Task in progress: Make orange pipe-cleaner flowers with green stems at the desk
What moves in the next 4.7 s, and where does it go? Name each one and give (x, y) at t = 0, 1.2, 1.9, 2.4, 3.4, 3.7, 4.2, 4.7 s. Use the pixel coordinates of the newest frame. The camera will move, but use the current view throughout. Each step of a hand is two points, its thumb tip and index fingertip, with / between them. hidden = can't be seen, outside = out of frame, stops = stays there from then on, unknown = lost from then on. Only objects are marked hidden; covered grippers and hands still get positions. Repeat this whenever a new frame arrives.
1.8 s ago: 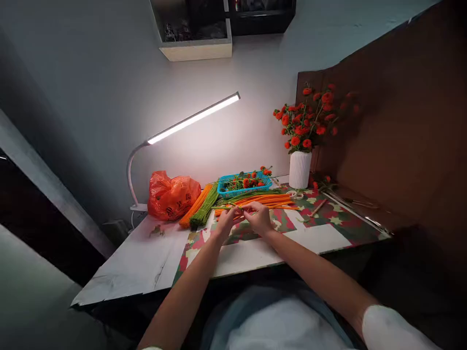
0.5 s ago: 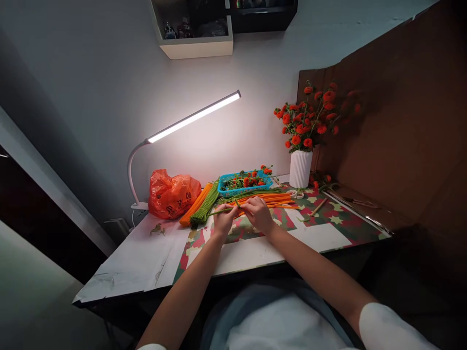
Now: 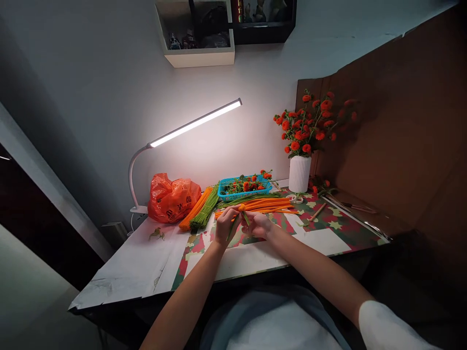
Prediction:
left hand: (242, 215)/(240, 219) (243, 212)/(246, 216) (240, 210)/(241, 212) (243, 213)/(244, 217) (241, 213)/(243, 210) (238, 207)/(241, 210) stops
right hand: (239, 209)/(240, 216) (241, 210)/(243, 213) (243, 209)/(242, 212) (240, 216)/(242, 216) (246, 216)/(242, 218) (244, 215)/(242, 216) (245, 211)/(242, 213) (240, 209)/(240, 213)

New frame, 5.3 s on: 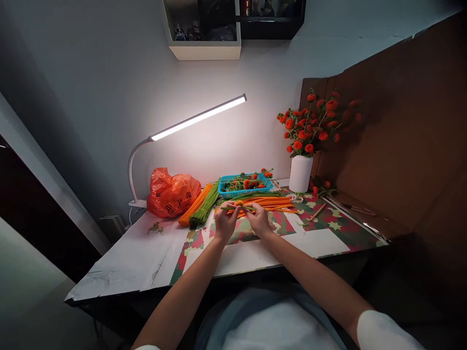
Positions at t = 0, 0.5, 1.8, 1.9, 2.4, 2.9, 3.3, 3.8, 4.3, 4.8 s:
left hand: (240, 207)/(237, 209) (236, 204)/(233, 207) (239, 205)/(237, 207) (239, 205)/(237, 208) (241, 206)/(244, 216) (238, 208)/(240, 204) stops

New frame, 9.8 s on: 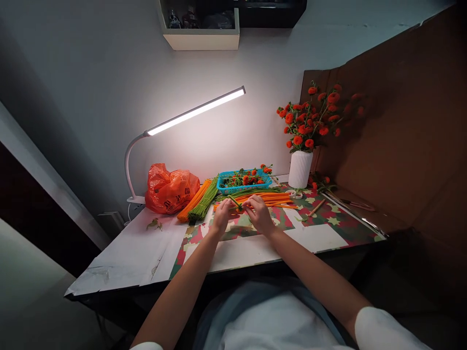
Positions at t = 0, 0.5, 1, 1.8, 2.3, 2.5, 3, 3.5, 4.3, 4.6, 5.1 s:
left hand: (234, 199)/(235, 206) (241, 212)/(240, 210) (242, 212)/(240, 215) (241, 213)/(241, 212) (239, 203)/(236, 205) (238, 203)/(235, 206) (242, 205)/(239, 206) (244, 207)/(242, 209) (240, 204)/(241, 206) stops
right hand: (243, 204)/(242, 208) (241, 211)/(241, 212) (241, 211)/(241, 214) (241, 209)/(245, 214) (238, 213)/(239, 210) (239, 210)/(237, 212) (240, 211)/(239, 209) (244, 207)/(244, 208) (246, 209)/(248, 212) (241, 213)/(241, 214) (241, 208)/(243, 206)

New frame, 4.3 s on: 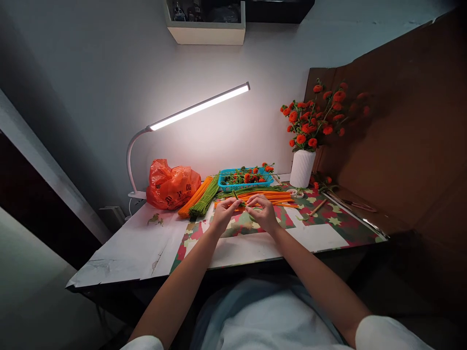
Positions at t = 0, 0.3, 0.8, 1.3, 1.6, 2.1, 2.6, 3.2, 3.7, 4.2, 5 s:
right hand: (247, 207)/(249, 210) (242, 211)/(242, 212) (242, 206)/(243, 203) (245, 206)/(240, 207) (246, 208)/(241, 208) (247, 207)/(241, 208) (247, 209)/(244, 209) (245, 205)/(248, 206) (247, 205)/(253, 205) (247, 206)/(245, 207) (244, 207)/(247, 210)

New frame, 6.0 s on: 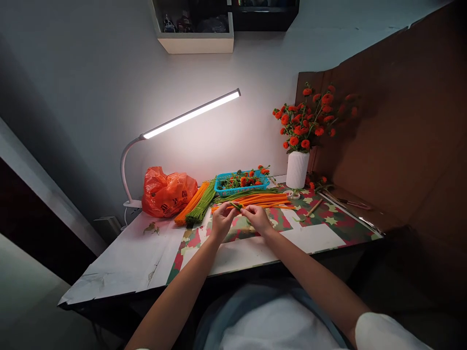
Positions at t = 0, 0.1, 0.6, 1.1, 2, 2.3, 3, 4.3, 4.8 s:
orange pipe-cleaner flower with green stem: (238, 207) (238, 206) (239, 208) (240, 210) (241, 213) (240, 212) (238, 219) (240, 209) (240, 211)
left hand: (238, 208)/(239, 205) (237, 207)/(237, 204) (242, 211)/(240, 205) (239, 210)/(237, 211) (239, 212)/(239, 214) (238, 208)/(239, 211) (238, 220)/(237, 221) (237, 208)/(237, 209) (239, 210)/(237, 214)

